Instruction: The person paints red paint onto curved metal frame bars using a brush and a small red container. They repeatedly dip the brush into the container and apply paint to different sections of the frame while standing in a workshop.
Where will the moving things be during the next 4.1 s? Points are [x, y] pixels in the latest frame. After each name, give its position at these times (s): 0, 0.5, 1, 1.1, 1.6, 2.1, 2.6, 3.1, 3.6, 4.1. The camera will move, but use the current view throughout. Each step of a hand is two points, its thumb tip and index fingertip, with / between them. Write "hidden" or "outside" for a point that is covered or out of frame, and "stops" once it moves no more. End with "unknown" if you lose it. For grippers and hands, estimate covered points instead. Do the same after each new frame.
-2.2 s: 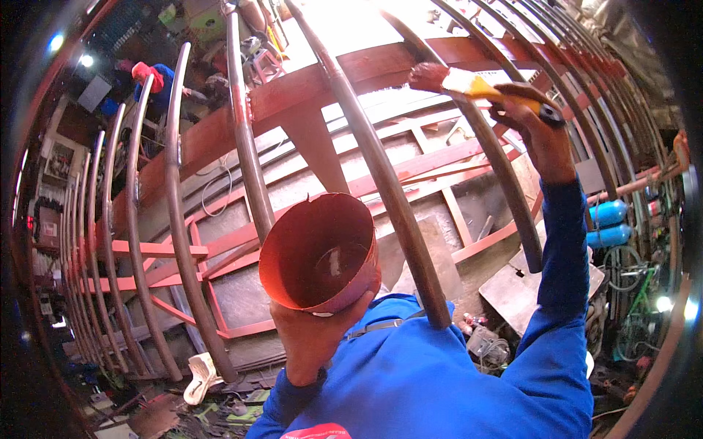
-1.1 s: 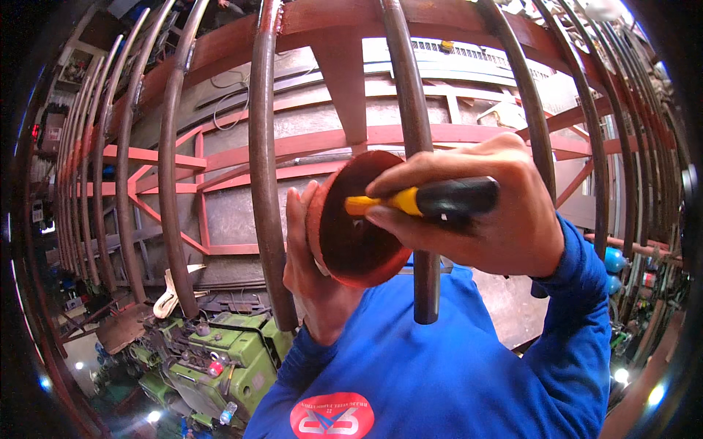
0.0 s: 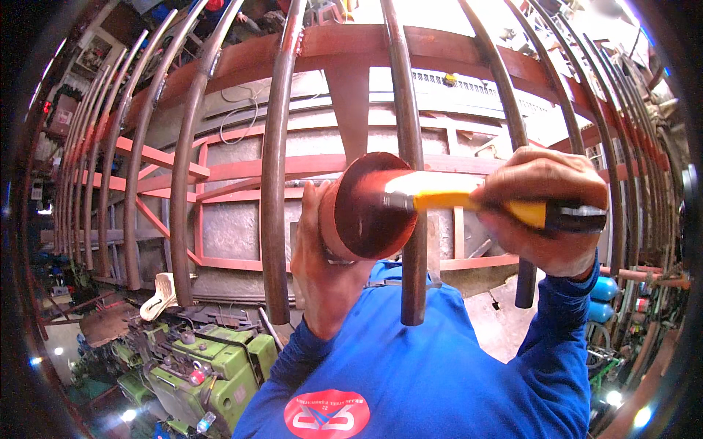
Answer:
red paint container: [367, 209] [374, 219] [377, 217] [377, 215] [364, 207] [334, 205] [298, 221] [299, 233] [306, 219] [299, 224]
paintbrush with yellow and black handle: [472, 204] [476, 200] [500, 187] [511, 179] [442, 140] [493, 87] [448, 20] [424, 26] [433, 27] [426, 35]
left hand: [381, 238]/[309, 184] [381, 243]/[320, 192] [376, 241]/[322, 191] [378, 241]/[323, 191] [376, 230]/[314, 184] [367, 232]/[306, 192] [344, 238]/[279, 215] [340, 242]/[276, 222] [346, 228]/[287, 206] [339, 234]/[282, 214]
right hand: [489, 220]/[486, 189] [501, 213]/[492, 189] [532, 198]/[525, 175] [542, 188]/[537, 167] [439, 141]/[449, 132] [508, 70]/[501, 69] [458, 6]/[459, 14] [426, 13]/[431, 18] [436, 14]/[438, 18] [428, 19]/[432, 22]

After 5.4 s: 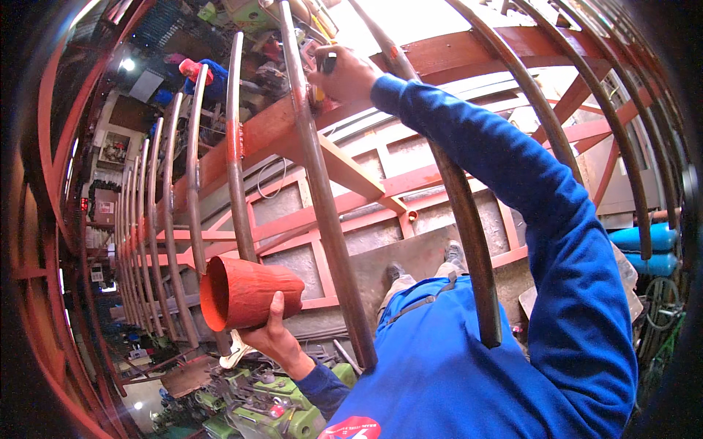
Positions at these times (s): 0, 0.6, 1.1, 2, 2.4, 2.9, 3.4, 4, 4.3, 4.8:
red paint container: [250, 293] [251, 285] [247, 285] [242, 292] [240, 297] [243, 291] [243, 287] [240, 298] stops
paintbrush with yellow and black handle: [322, 81] [307, 58] [274, 82] [317, 81] [321, 81] [329, 77] [335, 69] [296, 65] [294, 69] [322, 57]
left hand: [280, 296]/[237, 287] [279, 288]/[239, 278] [277, 291]/[235, 283] [277, 296]/[231, 287] [274, 301]/[230, 291] [273, 298]/[229, 285] [273, 295]/[229, 282] [270, 301]/[232, 288] [267, 303]/[230, 293] [264, 304]/[228, 295]
right hand: [311, 74]/[319, 63] [292, 55]/[312, 68] [257, 68]/[279, 69] [307, 70]/[315, 67] [313, 60]/[322, 62] [317, 70]/[324, 69] [330, 69]/[329, 61] [287, 55]/[308, 58] [286, 56]/[309, 56] [312, 43]/[329, 49]

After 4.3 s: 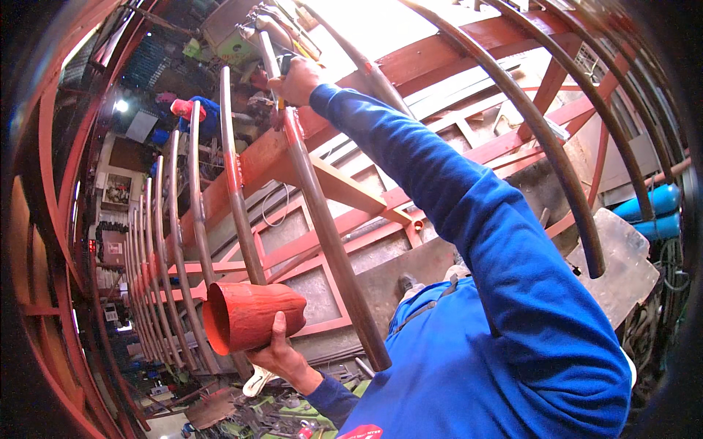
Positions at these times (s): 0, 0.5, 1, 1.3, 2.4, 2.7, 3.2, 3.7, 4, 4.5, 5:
red paint container: [253, 317] [250, 317] [249, 314] [251, 314] [254, 311] [254, 308] [256, 302] [252, 294] [253, 289] [285, 273] [337, 291]
paintbrush with yellow and black handle: [281, 94] [306, 79] [303, 87] [287, 81] [285, 86] [292, 79] [279, 94] [292, 105] [319, 89] [307, 75] [298, 78]
left hand: [279, 314]/[243, 309] [276, 316]/[242, 312] [275, 314]/[242, 309] [276, 315]/[243, 309] [278, 310]/[246, 305] [280, 311]/[243, 306] [282, 305]/[247, 299] [279, 297]/[242, 290] [283, 290]/[236, 284] [331, 286]/[259, 270] [386, 292]/[305, 286]
right hand: [272, 83]/[293, 80] [295, 67]/[312, 70] [291, 75]/[305, 73] [279, 93]/[291, 87] [274, 68]/[291, 76] [274, 74]/[292, 73] [260, 85]/[281, 83] [278, 98]/[294, 90] [303, 79]/[320, 71] [293, 60]/[313, 68] [286, 60]/[302, 65]

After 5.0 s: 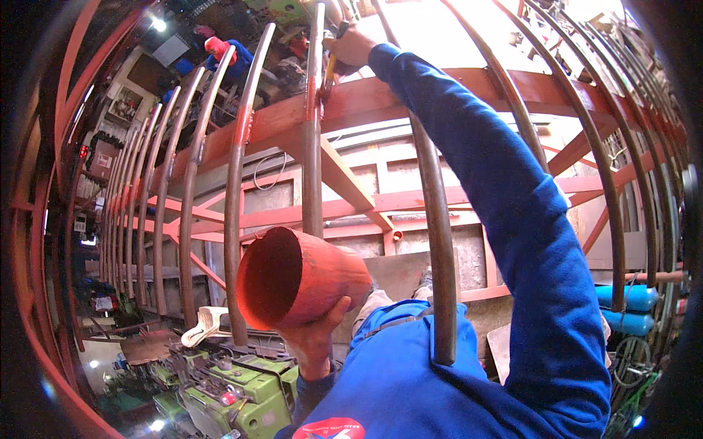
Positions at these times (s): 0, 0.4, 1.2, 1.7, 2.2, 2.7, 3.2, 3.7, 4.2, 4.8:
red paint container: [301, 279] [310, 280] [320, 273] [337, 271] [337, 271] [347, 272] [336, 280] [332, 280] [324, 277] [326, 289]
paintbrush with yellow and black handle: [331, 66] [336, 61] [296, 73] [286, 93] [276, 101] [280, 96] [270, 102] [269, 98] [267, 95] [361, 62]
left hand: [347, 294]/[273, 265] [358, 301]/[295, 273] [370, 299]/[321, 260] [378, 303]/[341, 263] [371, 301]/[337, 263] [375, 303]/[350, 268] [379, 311]/[349, 271] [375, 309]/[349, 271] [367, 305]/[344, 267] [372, 315]/[335, 276]
right hand: [326, 45]/[339, 55] [327, 53]/[336, 43] [279, 69]/[296, 60] [276, 78]/[290, 66] [263, 84]/[276, 79] [270, 79]/[284, 72] [256, 88]/[274, 80] [255, 81]/[274, 79] [254, 89]/[266, 78] [357, 48]/[355, 50]

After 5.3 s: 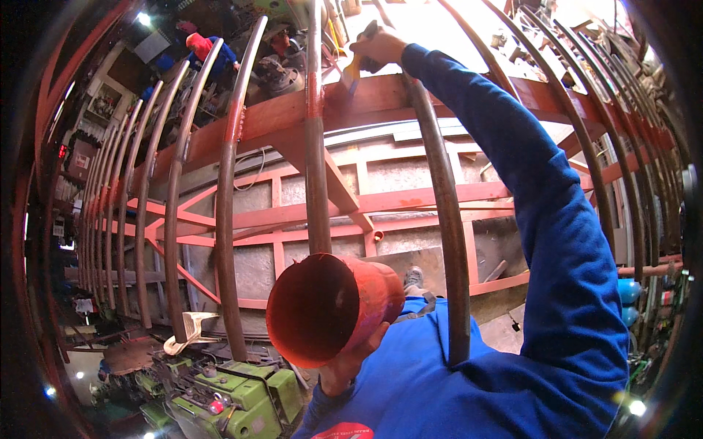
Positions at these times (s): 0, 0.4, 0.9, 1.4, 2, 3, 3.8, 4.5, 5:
red paint container: [332, 308] [331, 312] [333, 312] [332, 310] [336, 305] [340, 298] [330, 296] [305, 279] [287, 243]
paintbrush with yellow and black handle: [355, 66] [358, 66] [380, 54] [386, 45] [380, 65] [391, 76] hidden hidden hidden
left hand: [383, 332]/[357, 304] [389, 335]/[349, 303] [390, 333]/[361, 306] [376, 334]/[371, 315] [377, 328]/[353, 303] [379, 323]/[342, 300] [378, 319]/[331, 297] [360, 307]/[290, 279] [339, 291]/[286, 251]
right hand: [349, 52]/[356, 52] [352, 45]/[362, 43] [372, 48]/[374, 40] [379, 36]/[381, 29] [357, 60]/[357, 52] [353, 71]/[352, 62] [349, 55]/[350, 48] [340, 67]/[340, 59] [338, 68]/[338, 60]

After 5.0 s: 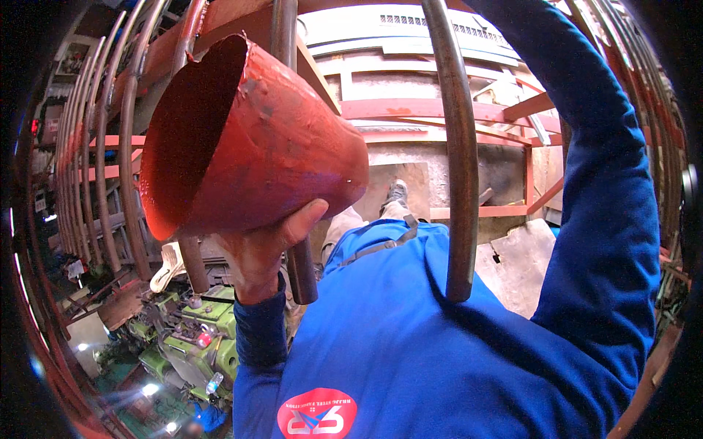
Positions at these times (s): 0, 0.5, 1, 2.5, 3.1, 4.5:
red paint container: [248, 143] [284, 133] [307, 150] [304, 159] [297, 154] [299, 130]
left hand: [319, 206]/[249, 155] [355, 205]/[278, 140] [372, 216]/[293, 133] [371, 209]/[299, 141] [351, 208]/[276, 143] [355, 190]/[292, 123]

